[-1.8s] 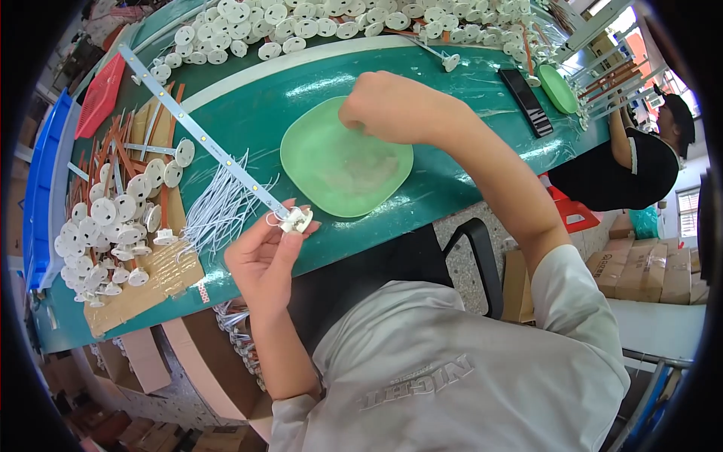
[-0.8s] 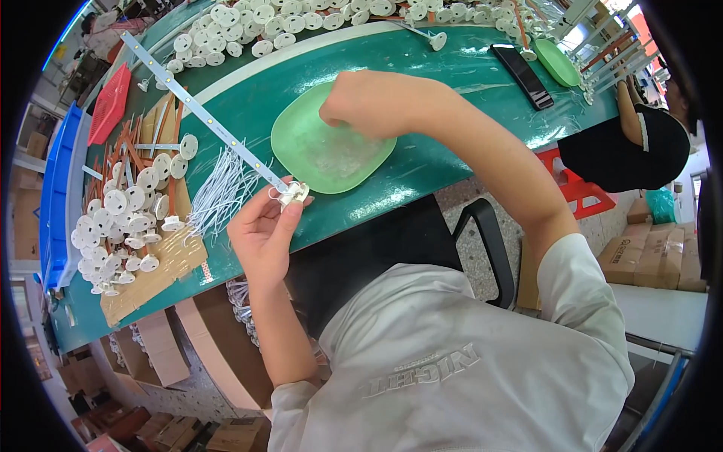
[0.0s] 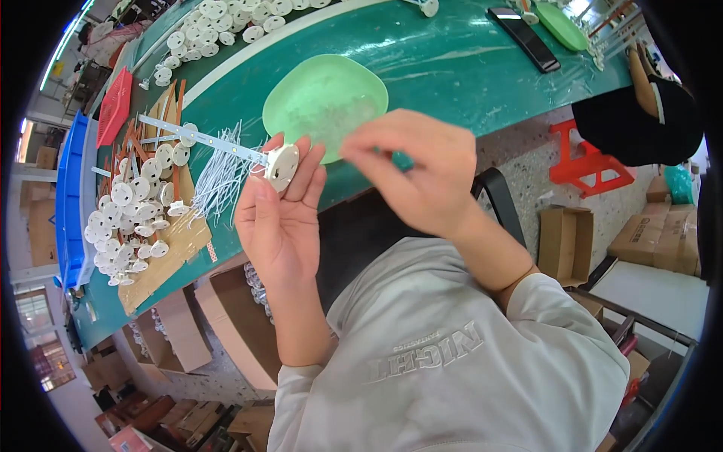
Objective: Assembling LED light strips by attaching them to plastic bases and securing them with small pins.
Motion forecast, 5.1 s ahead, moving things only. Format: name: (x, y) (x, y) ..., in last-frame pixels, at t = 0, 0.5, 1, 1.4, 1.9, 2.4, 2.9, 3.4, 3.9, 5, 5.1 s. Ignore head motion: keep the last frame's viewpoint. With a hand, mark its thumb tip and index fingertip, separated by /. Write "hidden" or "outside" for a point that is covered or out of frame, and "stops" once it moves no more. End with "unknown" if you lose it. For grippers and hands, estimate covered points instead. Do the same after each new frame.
LED strip with white round base: (220, 144) (254, 171) (269, 207) (257, 194) (59, 212) hidden hidden hidden hidden hidden hidden
LED strip with white round base: hidden hidden hidden hidden hidden hidden outside (308, 111) (267, 149) (198, 128) (196, 129)
left hand: (255, 180)/(279, 138) (310, 213)/(331, 157) (349, 300)/(360, 202) (341, 277)/(345, 189) (78, 242)/(87, 241) (85, 259)/(86, 254) (229, 241)/(239, 238) (372, 204)/(380, 164) (347, 244)/(345, 205) (282, 179)/(268, 155) (280, 178)/(266, 155)
right hand: (356, 145)/(358, 137) (383, 212)/(383, 209) (398, 248)/(405, 249) (386, 233)/(391, 233) (386, 124)/(384, 113) outside outside (398, 197)/(403, 172) (370, 225)/(365, 210) (331, 118)/(330, 111) (333, 117)/(333, 111)

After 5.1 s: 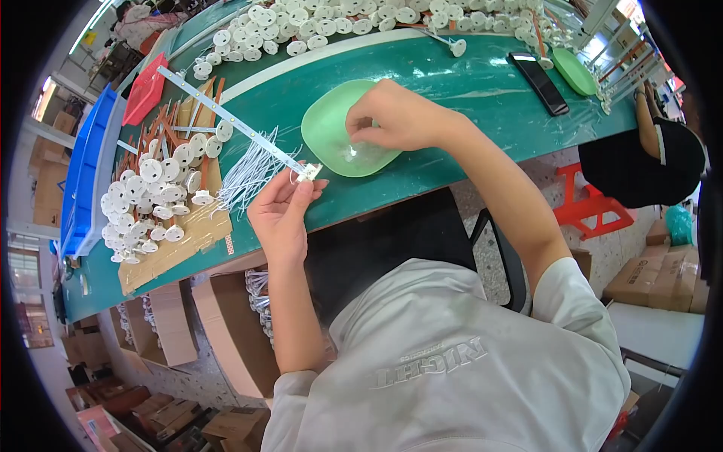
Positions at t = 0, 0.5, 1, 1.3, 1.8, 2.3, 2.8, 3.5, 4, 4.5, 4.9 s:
LED strip with white round base: (239, 124) (297, 161) (287, 179) (303, 173) (139, 167) (108, 181) hidden hidden hidden hidden hidden
LED strip with white round base: hidden hidden hidden hidden hidden hidden (308, 45) (276, 136) (262, 137) (263, 111) (262, 116)
left hand: (311, 184)/(300, 161) (320, 207)/(339, 156) (357, 222)/(355, 172) (354, 223)/(359, 180) (226, 193)/(221, 170) (107, 194)/(106, 211) (300, 164)/(311, 143) (336, 225)/(340, 194) (318, 203)/(319, 176) (307, 172)/(308, 145) (306, 151)/(314, 127)
right hand: (365, 137)/(365, 131) (381, 206)/(389, 196) (402, 229)/(406, 212) (392, 229)/(394, 212) (335, 173)/(329, 162) outside (346, 71)/(335, 59) (372, 211)/(361, 201) (373, 148)/(364, 145) (372, 126)/(369, 120) (363, 122)/(361, 119)

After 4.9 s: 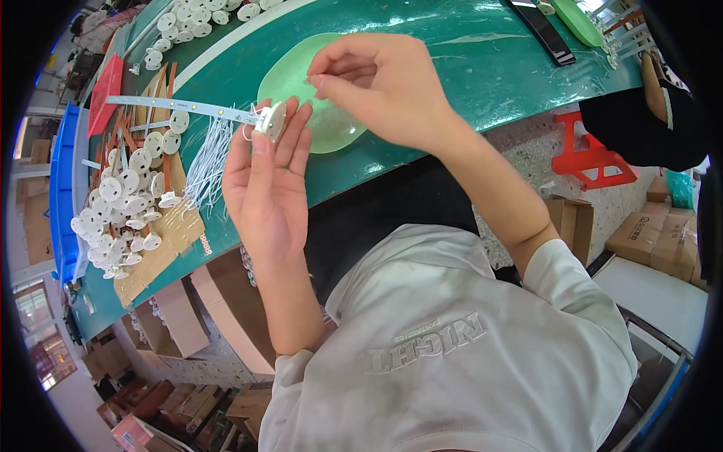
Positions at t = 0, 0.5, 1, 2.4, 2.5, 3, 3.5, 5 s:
LED strip with white round base: (198, 107) (227, 139) (270, 145) (265, 170) (246, 152) (32, 258) hidden hidden
small clear pin: (310, 81) (321, 140) (370, 155) hidden hidden hidden hidden hidden
left hand: (256, 136)/(265, 103) (274, 159)/(286, 114) (308, 176)/(323, 125) (369, 200)/(359, 134) (369, 193)/(355, 132) (52, 273)/(64, 258) (71, 257)/(73, 257) (385, 272)/(386, 212)
right hand: (323, 87)/(321, 83) (349, 146)/(340, 138) (396, 160)/(398, 150) (409, 196)/(417, 188) (397, 191)/(401, 181) (433, 103)/(435, 96) outside (419, 242)/(419, 245)

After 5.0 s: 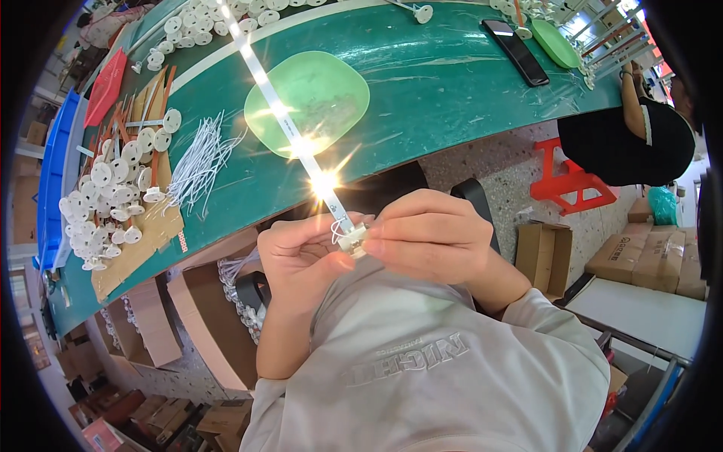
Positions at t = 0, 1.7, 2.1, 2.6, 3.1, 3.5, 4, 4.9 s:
LED strip with white round base: (291, 133) (200, 114) (216, 114) (236, 106) (272, 128) (168, 104) hidden hidden
left hand: (348, 265)/(353, 213) (249, 142)/(258, 127) (253, 139)/(267, 136) (284, 147)/(299, 142) (306, 164)/(329, 156) (239, 153)/(244, 137) (61, 228)/(62, 243) (204, 5)/outside
right hand: (383, 242)/(381, 241) (315, 102)/(307, 98) (309, 147)/(311, 139) (336, 179)/(329, 164) (359, 182)/(363, 177) (358, 154)/(360, 147) (352, 85)/(350, 81) (345, 122)/(345, 112)

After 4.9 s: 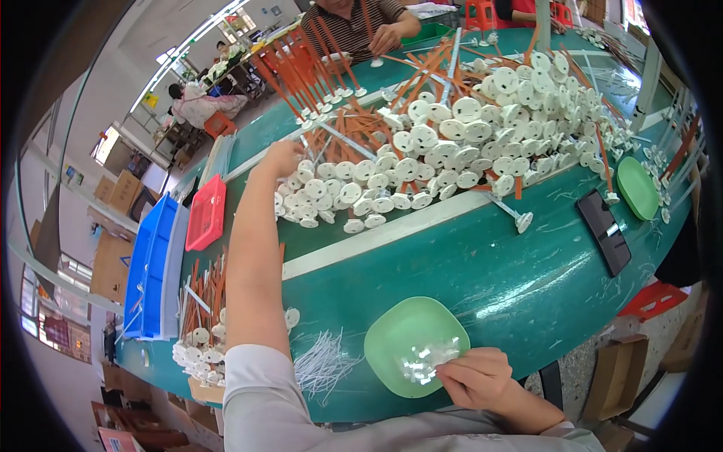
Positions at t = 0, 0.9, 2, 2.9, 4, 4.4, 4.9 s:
LED strip with white round base: hidden (303, 356) (401, 441) outside outside outside (182, 411)
small clear pin: hidden (468, 427) outside outside hidden hidden hidden
left hand: (302, 161)/(304, 153) (317, 409)/(326, 389) outside outside outside outside (256, 402)/(235, 377)
right hand: (447, 370)/(448, 368) (480, 422)/(481, 424) outside outside outside outside (447, 411)/(460, 410)

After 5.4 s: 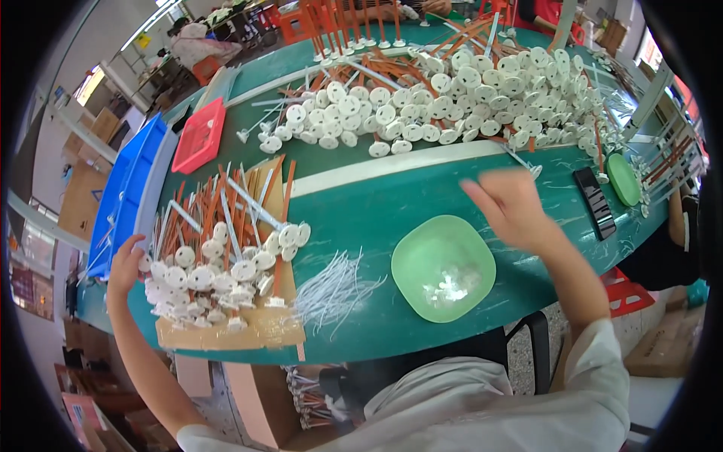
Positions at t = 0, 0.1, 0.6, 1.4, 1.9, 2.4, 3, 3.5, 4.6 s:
LED strip with white round base: (378, 77) (378, 77) (392, 84) (457, 360) (439, 351) (411, 317) (340, 253) (346, 254) (397, 293)
left hand: (142, 249)/(147, 237) (143, 248)/(143, 236) (309, 366)/(311, 362) (461, 396)/(477, 360) (459, 399)/(453, 347) (439, 366)/(423, 333) (400, 323)/(378, 279) (404, 325)/(382, 282) (414, 364)/(421, 298)
right hand: (473, 181)/(499, 199) (436, 119)/(447, 122) (430, 104)/(423, 92) (479, 382)/(490, 386) (474, 386)/(478, 387) (467, 351)/(466, 345) (457, 246)/(450, 234) (449, 277)/(439, 265) (459, 352)/(467, 343)

